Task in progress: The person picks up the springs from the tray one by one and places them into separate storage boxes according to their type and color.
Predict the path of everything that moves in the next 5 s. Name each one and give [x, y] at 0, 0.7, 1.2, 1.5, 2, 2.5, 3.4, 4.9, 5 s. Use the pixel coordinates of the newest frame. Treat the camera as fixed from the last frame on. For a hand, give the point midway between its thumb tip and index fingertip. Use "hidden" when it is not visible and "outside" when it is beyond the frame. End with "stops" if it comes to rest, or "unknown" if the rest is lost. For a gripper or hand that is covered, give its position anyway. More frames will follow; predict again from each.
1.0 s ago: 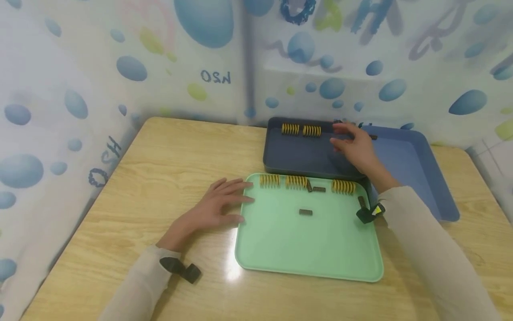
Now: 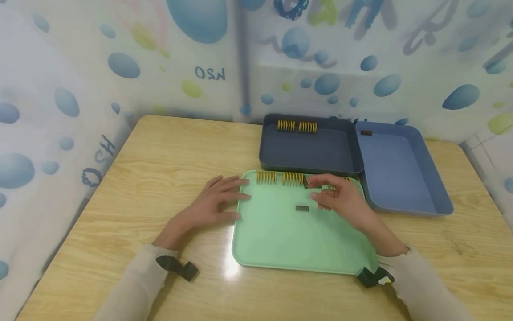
small brown spring: [302, 208] [302, 209] [299, 211] [299, 210] [300, 207] [298, 211] [315, 195] [390, 139] [391, 139]
right hand: [307, 187] [300, 208] [297, 213] [298, 212] [296, 211] [295, 212] [313, 196] [388, 141] [389, 140]

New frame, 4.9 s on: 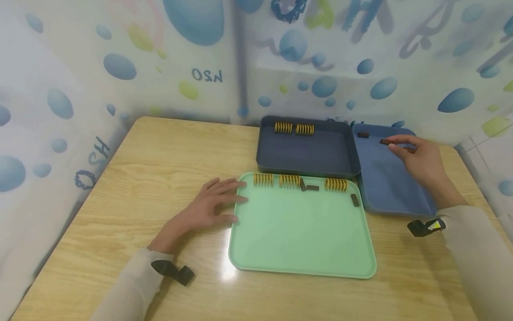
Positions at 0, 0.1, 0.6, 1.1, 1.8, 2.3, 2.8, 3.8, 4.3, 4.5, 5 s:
small brown spring: [386, 142] [387, 141] [387, 136] [382, 137] [375, 140] stops
right hand: [385, 143] [385, 142] [385, 136] [381, 137] [375, 138] [375, 138] [376, 138] [377, 137] [365, 160] [353, 167] [343, 175]

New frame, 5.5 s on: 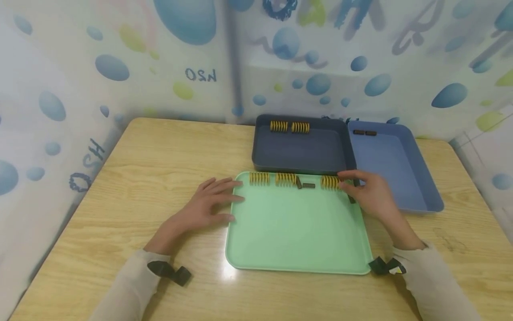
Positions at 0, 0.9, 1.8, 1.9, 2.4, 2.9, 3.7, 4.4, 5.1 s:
large yellow spring: [331, 183] [324, 190] [322, 189] [323, 189] [330, 179] [334, 162] [323, 144] [321, 137] [320, 135]
right hand: [334, 179] [323, 192] [319, 192] [319, 192] [326, 182] [332, 164] [320, 146] [318, 137] [317, 135]

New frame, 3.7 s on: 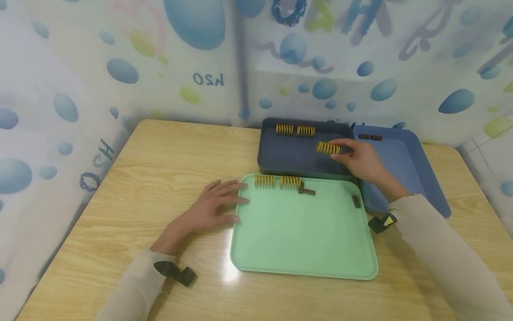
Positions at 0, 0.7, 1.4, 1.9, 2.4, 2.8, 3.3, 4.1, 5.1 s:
large yellow spring: [329, 148] [326, 140] [325, 139] [326, 137] stops
right hand: [326, 150] [324, 140] [322, 139] [324, 136] [326, 133] [328, 133] [340, 138] [330, 171] [309, 189]

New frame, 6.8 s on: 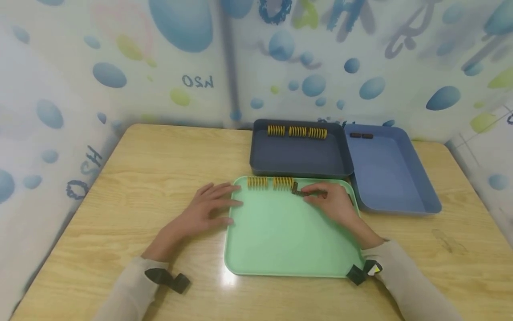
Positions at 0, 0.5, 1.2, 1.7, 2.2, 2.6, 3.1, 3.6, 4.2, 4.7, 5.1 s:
small brown spring: [302, 193] [302, 194] [303, 195] [309, 190] [333, 167] [355, 148] [367, 128] [365, 129] [358, 137] [352, 143] [351, 141]
right hand: [299, 195] [299, 195] [299, 195] [307, 190] [331, 168] [352, 149] [362, 131] [362, 130] [355, 138] [351, 142] [351, 141]

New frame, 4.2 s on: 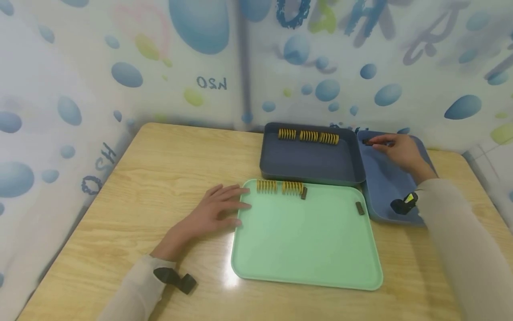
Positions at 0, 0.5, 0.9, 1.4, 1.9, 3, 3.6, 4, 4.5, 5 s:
right hand: [368, 144] [363, 148] [364, 146] [365, 145] [368, 146] [317, 183] [306, 191] [304, 194] [303, 195] [302, 198]

